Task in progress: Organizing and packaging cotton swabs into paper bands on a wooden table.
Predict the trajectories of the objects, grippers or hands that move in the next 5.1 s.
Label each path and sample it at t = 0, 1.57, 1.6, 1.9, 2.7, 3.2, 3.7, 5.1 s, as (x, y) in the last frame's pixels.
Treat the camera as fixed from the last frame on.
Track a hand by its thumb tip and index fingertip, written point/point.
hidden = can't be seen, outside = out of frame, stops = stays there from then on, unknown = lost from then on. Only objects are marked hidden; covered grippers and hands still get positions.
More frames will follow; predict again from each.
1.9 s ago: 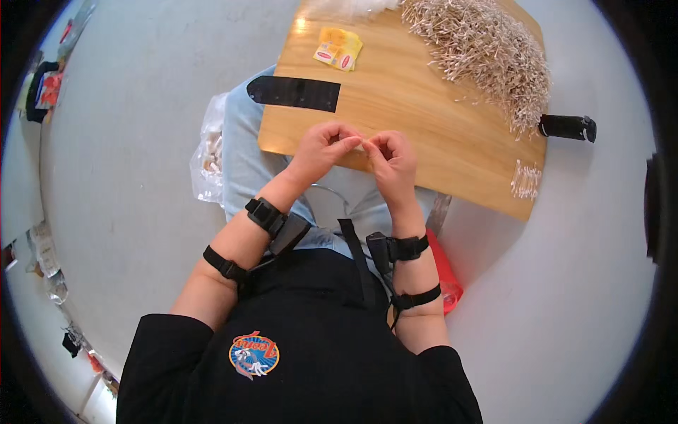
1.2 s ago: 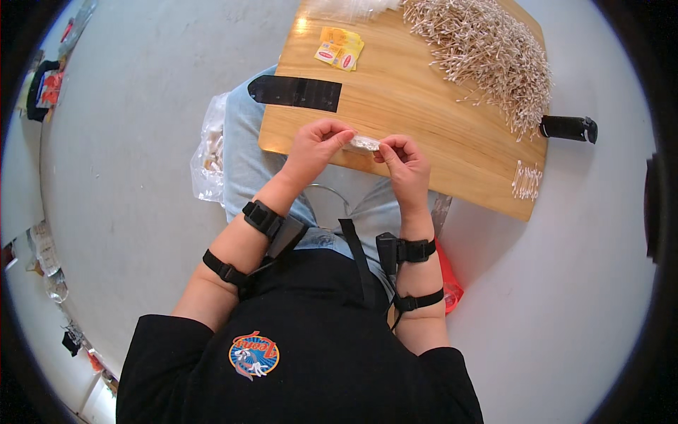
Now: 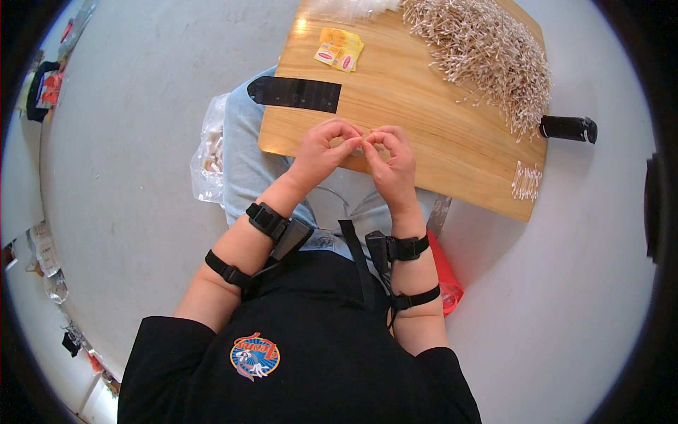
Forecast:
small clear bag filled with cotton swabs: (359, 148) (357, 157) (358, 157) (352, 156) (361, 170) (354, 166) (351, 163) (364, 158)
left hand: (359, 142)/(356, 140) (347, 143)/(347, 143) (346, 143)/(346, 143) (353, 149)/(353, 142) (367, 170)/(363, 158) (357, 149)/(356, 145) (353, 140)/(353, 142) (362, 148)/(354, 151)
right hand: (365, 144)/(369, 142) (369, 149)/(367, 149) (370, 149)/(367, 149) (368, 149)/(364, 150) (370, 174)/(377, 163) (355, 179)/(357, 166) (346, 180)/(348, 167) (377, 155)/(383, 158)

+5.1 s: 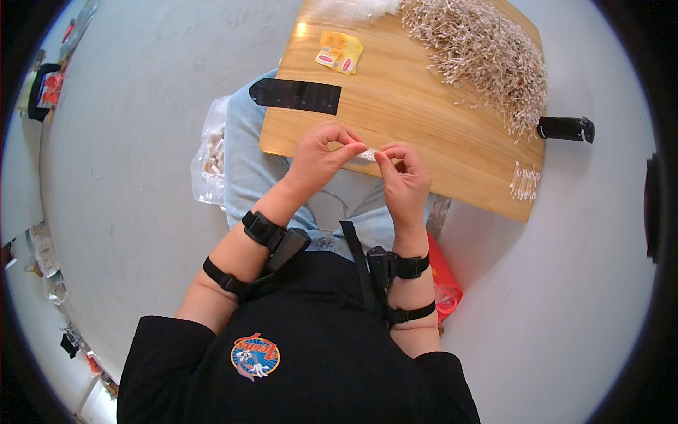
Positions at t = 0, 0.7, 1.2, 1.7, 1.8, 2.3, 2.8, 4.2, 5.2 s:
small clear bag filled with cotton swabs: (363, 159) (358, 164) (362, 165) (360, 167) (361, 165) (360, 165) (359, 163) (359, 167) (219, 133)
left hand: (361, 149)/(353, 152) (360, 157)/(353, 154) (363, 162)/(356, 157) (356, 159)/(348, 153) (357, 159)/(349, 153) (355, 156)/(347, 153) (354, 155)/(347, 151) (355, 158)/(346, 154) (196, 135)/(201, 141)
right hand: (376, 156)/(382, 159) (361, 159)/(367, 158) (368, 160)/(375, 160) (368, 162)/(373, 161) (370, 159)/(375, 160) (372, 159)/(376, 163) (369, 158)/(374, 162) (370, 162)/(374, 160) (381, 142)/(388, 149)

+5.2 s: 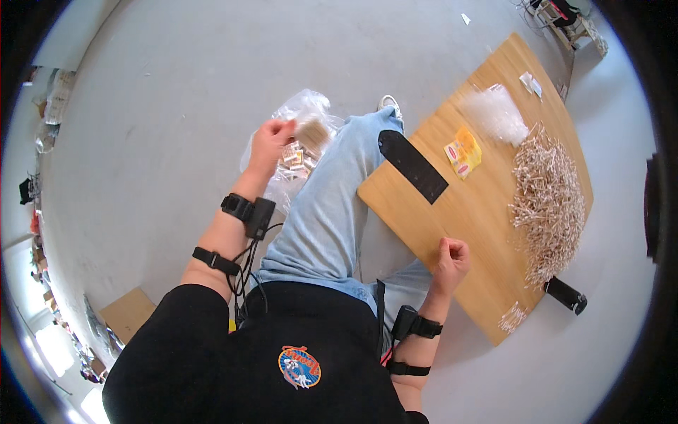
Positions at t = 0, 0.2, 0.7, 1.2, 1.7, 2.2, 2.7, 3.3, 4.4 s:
small clear bag filled with cotton swabs: (311, 134) (282, 129) hidden hidden hidden hidden hidden hidden hidden
empty clear zip bag: hidden hidden hidden hidden (453, 88) (448, 168) (415, 232) (410, 232) (419, 266)
left hand: (293, 122)/(292, 130) (273, 140)/(269, 149) (290, 129)/(291, 137) (443, 110)/(439, 107) (445, 106)/(451, 87) (442, 169)/(438, 169) (421, 219)/(417, 220) (417, 212)/(411, 213) (420, 237)/(417, 240)
right hand: (444, 239)/(445, 247) (443, 230)/(442, 241) (439, 219)/(441, 230) (473, 215)/(474, 222) (468, 205)/(467, 213) (467, 208)/(466, 211) (423, 220)/(419, 216) (420, 222)/(416, 225) (426, 236)/(427, 243)

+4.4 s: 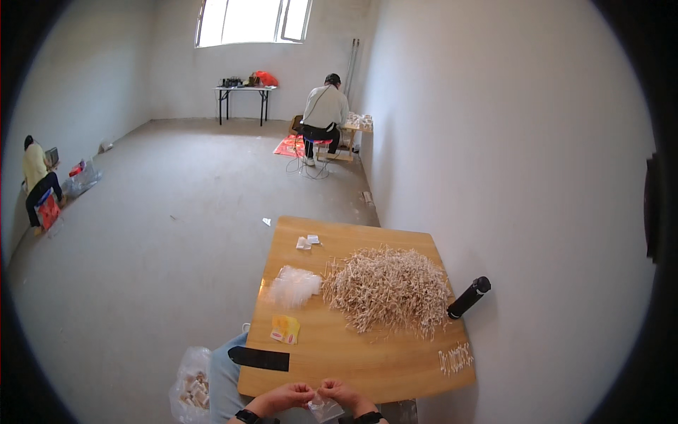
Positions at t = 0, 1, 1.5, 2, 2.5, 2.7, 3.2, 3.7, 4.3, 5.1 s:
empty clear zip bag: (324, 408) outside (292, 417) (232, 358) (239, 355) (245, 355) (239, 350) (246, 355) stops
small bunch of wooden cotton swabs: hidden hidden hidden hidden hidden hidden hidden (392, 329) (364, 342) (341, 350)
left hand: (311, 393)/(313, 396) (320, 412)/(318, 420) outside/(308, 408) (238, 370)/(235, 352) (232, 357)/(242, 345) (240, 355)/(249, 342) (258, 362)/(272, 341) (291, 373)/(297, 356) (313, 374)/(312, 357) (313, 368)/(313, 364)
right hand: (316, 389)/(323, 393) (333, 418)/(325, 422) outside (344, 373)/(336, 365) (348, 368)/(343, 362) (347, 369)/(342, 362) (345, 369)/(341, 362) (383, 343)/(391, 324) (349, 350)/(364, 335) (354, 358)/(353, 353)

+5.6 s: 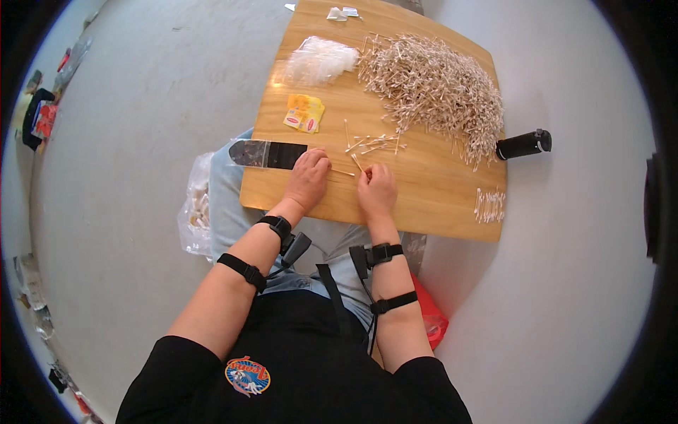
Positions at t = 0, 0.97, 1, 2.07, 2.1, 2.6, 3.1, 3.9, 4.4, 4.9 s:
small bunch of wooden cotton swabs: (366, 151) (346, 179) (346, 179) (337, 180) stops
right hand: (362, 173)/(368, 173) (352, 160)/(354, 154) (351, 157)/(354, 151) (345, 157)/(351, 154) (345, 160)/(351, 157) (347, 152)/(353, 151) (357, 160)/(364, 160) (355, 159)/(358, 159) (367, 164)/(369, 163) (359, 176)/(362, 175)

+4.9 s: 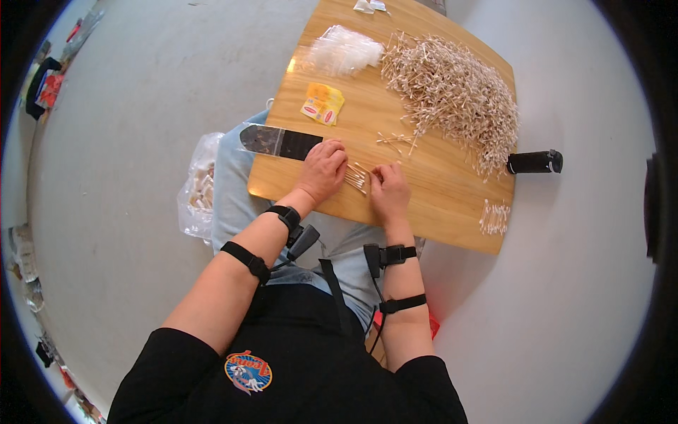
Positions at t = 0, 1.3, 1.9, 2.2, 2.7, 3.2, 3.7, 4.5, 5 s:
left hand: (346, 162)/(344, 159) (336, 150)/(334, 148) (349, 163)/(346, 158) (349, 166)/(346, 162) (348, 162)/(347, 150) (348, 162)/(345, 159) (339, 151)/(340, 135) (337, 184)/(339, 172) (335, 181)/(335, 177)
right hand: (371, 174)/(375, 174) (371, 166)/(371, 164) (380, 161)/(383, 161) (415, 151)/(422, 152) (382, 169)/(386, 170) (407, 154)/(411, 153) (381, 168)/(381, 167) (394, 176)/(393, 167) (386, 174)/(384, 169)

